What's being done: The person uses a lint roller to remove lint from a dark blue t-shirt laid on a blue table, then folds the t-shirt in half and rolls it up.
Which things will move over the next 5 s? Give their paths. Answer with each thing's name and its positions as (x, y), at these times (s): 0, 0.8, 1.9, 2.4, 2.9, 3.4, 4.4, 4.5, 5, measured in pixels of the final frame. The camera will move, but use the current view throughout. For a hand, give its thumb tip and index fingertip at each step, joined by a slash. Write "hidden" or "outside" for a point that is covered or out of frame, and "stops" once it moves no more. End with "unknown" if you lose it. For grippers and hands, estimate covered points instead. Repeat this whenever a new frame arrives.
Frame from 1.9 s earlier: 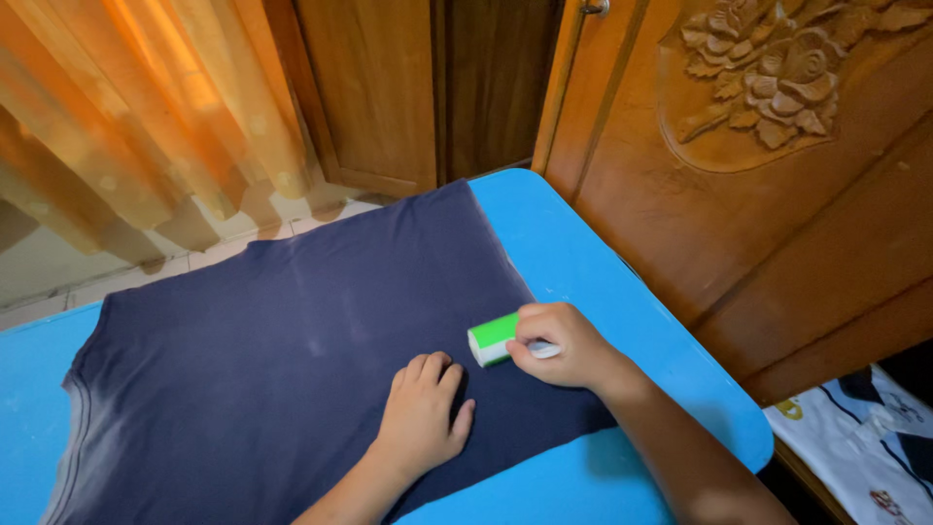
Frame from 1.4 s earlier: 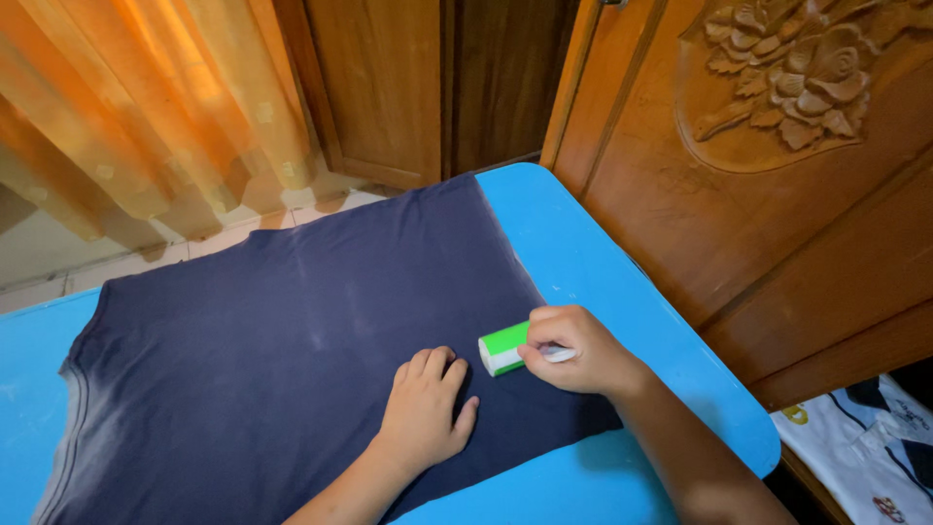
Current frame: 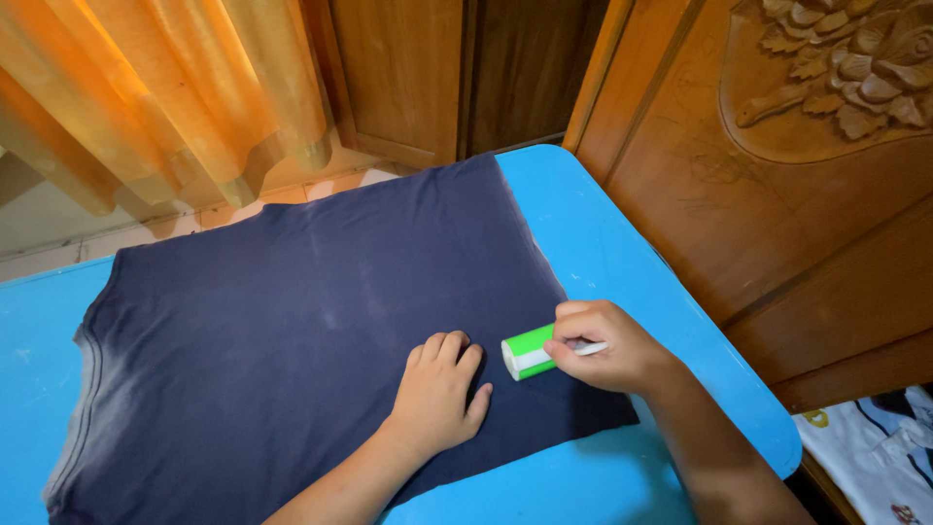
green and white lint roller: (536, 351) (546, 377) (559, 403) (553, 405) (527, 442) (519, 436) (510, 419) (503, 403) (486, 358)
left hand: (485, 390)/(479, 351) (483, 390)/(477, 356) (481, 389)/(474, 354) (479, 389)/(473, 354) (463, 363)/(464, 351) (448, 356)/(445, 331) (434, 365)/(440, 329) (434, 363)/(439, 329) (435, 364)/(433, 323)
right hand: (549, 349)/(568, 358) (564, 401)/(572, 405) (577, 433)/(585, 437) (564, 423)/(571, 426) (538, 472)/(546, 481) (530, 464)/(537, 468) (523, 438)/(541, 445) (514, 432)/(528, 434) (496, 379)/(510, 382)

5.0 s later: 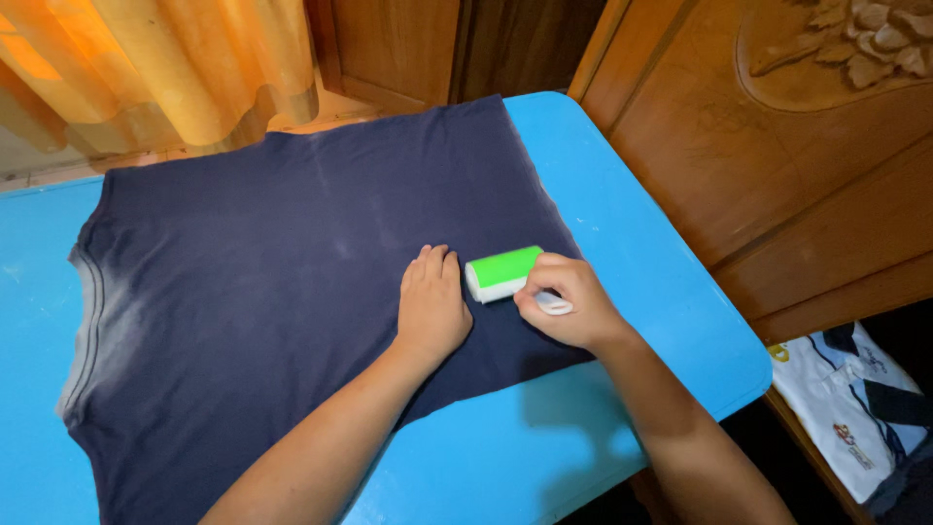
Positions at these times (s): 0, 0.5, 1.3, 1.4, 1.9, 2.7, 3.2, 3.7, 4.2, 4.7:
green and white lint roller: (509, 277) (491, 247) (463, 160) (459, 158) (451, 141) (450, 113) (445, 106) (413, 114) (416, 130) (428, 172)
left hand: (453, 291)/(451, 252) (465, 288)/(445, 250) (469, 290)/(449, 250) (469, 289)/(449, 250) (472, 286)/(452, 248) (473, 286)/(451, 246) (472, 287)/(451, 247) (472, 290)/(452, 249) (474, 292)/(452, 252) (482, 301)/(460, 268)
right hand: (517, 297)/(531, 300) (502, 251)/(517, 254) (461, 178)/(473, 177) (460, 170)/(473, 172) (459, 145)/(467, 147) (447, 149)/(453, 133) (445, 137)/(447, 120) (434, 161)/(422, 137) (438, 144)/(431, 136) (456, 168)/(444, 169)

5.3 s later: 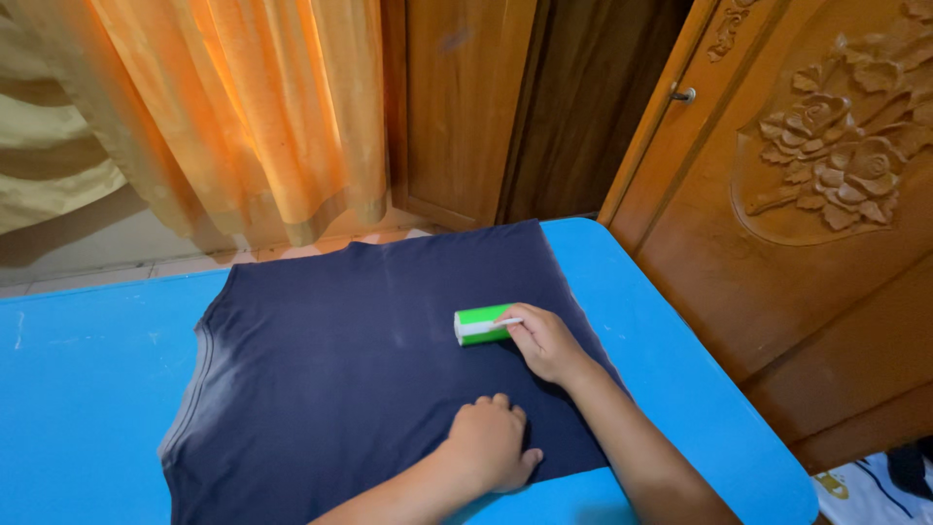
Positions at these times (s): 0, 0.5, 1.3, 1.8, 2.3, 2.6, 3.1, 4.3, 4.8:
green and white lint roller: (485, 324) (492, 324) (502, 342) (508, 378) (514, 396) (518, 413) (521, 427) (470, 421) (457, 391)
left hand: (537, 460)/(510, 420) outside/(390, 452) outside/(359, 511) (446, 478)/(438, 410) (446, 481)/(439, 407) (445, 481)/(439, 409) (444, 479)/(437, 408) (415, 452)/(410, 395) (417, 450)/(407, 394)
right hand: (510, 322)/(500, 323) (511, 368)/(499, 347) (521, 377)/(512, 358) (530, 395)/(521, 385) (551, 415)/(533, 406) (557, 436)/(537, 428) (555, 447)/(534, 441) (516, 456)/(482, 447) (493, 406)/(471, 398)

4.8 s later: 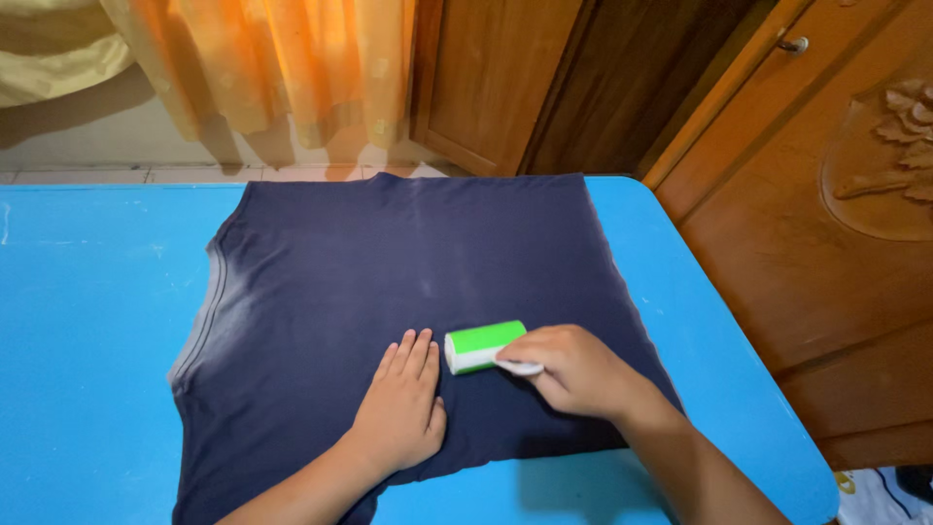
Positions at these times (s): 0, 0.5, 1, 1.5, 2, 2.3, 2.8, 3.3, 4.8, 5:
green and white lint roller: (488, 349) (462, 286) (454, 252) (445, 226) (438, 191) (436, 177) (439, 177) (435, 184) (387, 217) (387, 214)
left hand: (436, 402)/(430, 345) (435, 404)/(441, 348) (435, 409)/(450, 358) (438, 408)/(451, 355) (439, 412)/(452, 355) (439, 413)/(452, 357) (439, 416)/(451, 355) (438, 416)/(450, 357) stops
right hand: (525, 369)/(502, 358) (491, 301)/(472, 292) (477, 262)/(464, 254) (468, 222)/(458, 220) (454, 196)/(450, 193) (449, 194)/(444, 185) (454, 205)/(443, 190) (451, 206)/(443, 193) (404, 236)/(394, 225) (406, 224)/(397, 216)

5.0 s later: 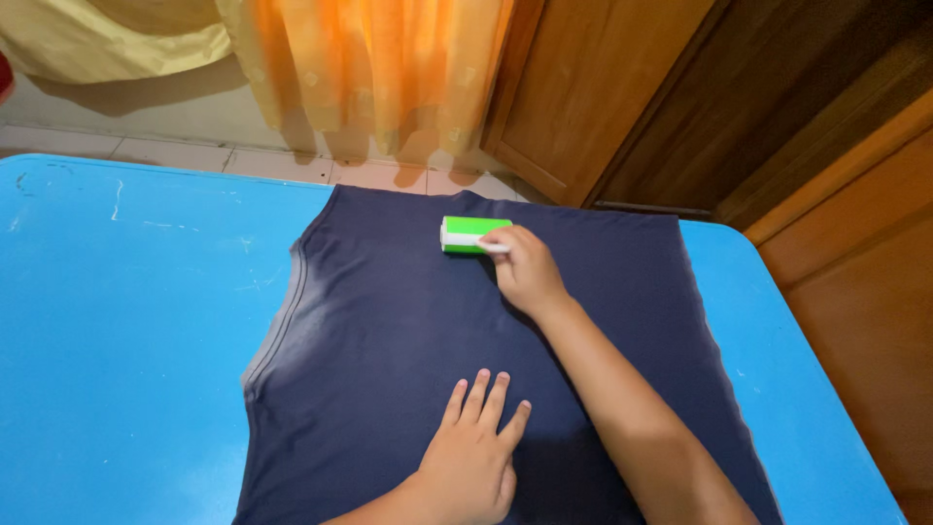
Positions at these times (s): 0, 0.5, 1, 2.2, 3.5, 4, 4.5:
green and white lint roller: (475, 236) (472, 215) (470, 214) (472, 302) (481, 416) (483, 494) (483, 514)
left hand: (503, 468)/(522, 402) (502, 471)/(519, 403) (500, 470)/(518, 404) (431, 393)/(414, 351) (416, 479)/(408, 374) (428, 523)/(424, 395) (429, 515)/(425, 397)
right hand: (493, 249)/(486, 240) (488, 228)/(482, 217) (485, 233)/(479, 221) (496, 318)/(487, 310) (522, 465)/(491, 463) (541, 518)/outside outside

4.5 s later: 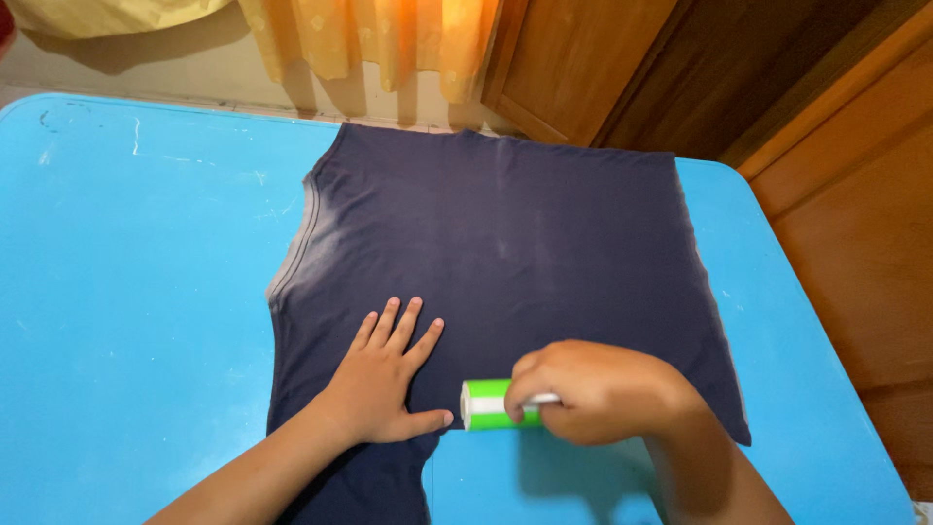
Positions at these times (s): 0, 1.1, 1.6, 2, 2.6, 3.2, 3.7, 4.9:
green and white lint roller: (500, 404) (548, 373) (558, 357) (569, 362) (523, 362) (457, 357) (456, 363) (341, 316)
left hand: (448, 420)/(440, 319) (445, 422)/(432, 320) (442, 412)/(430, 315) (430, 394)/(399, 306) (319, 318)/(289, 287) (286, 310)/(260, 292) (277, 297)/(263, 281) (276, 402)/(271, 293)
right hand: (555, 413)/(523, 428) (591, 371)/(566, 367) (607, 353)/(595, 352) (628, 356)/(609, 353) (584, 361)/(565, 358) (516, 354)/(497, 353) (515, 351)/(497, 354) (392, 290)/(374, 297)

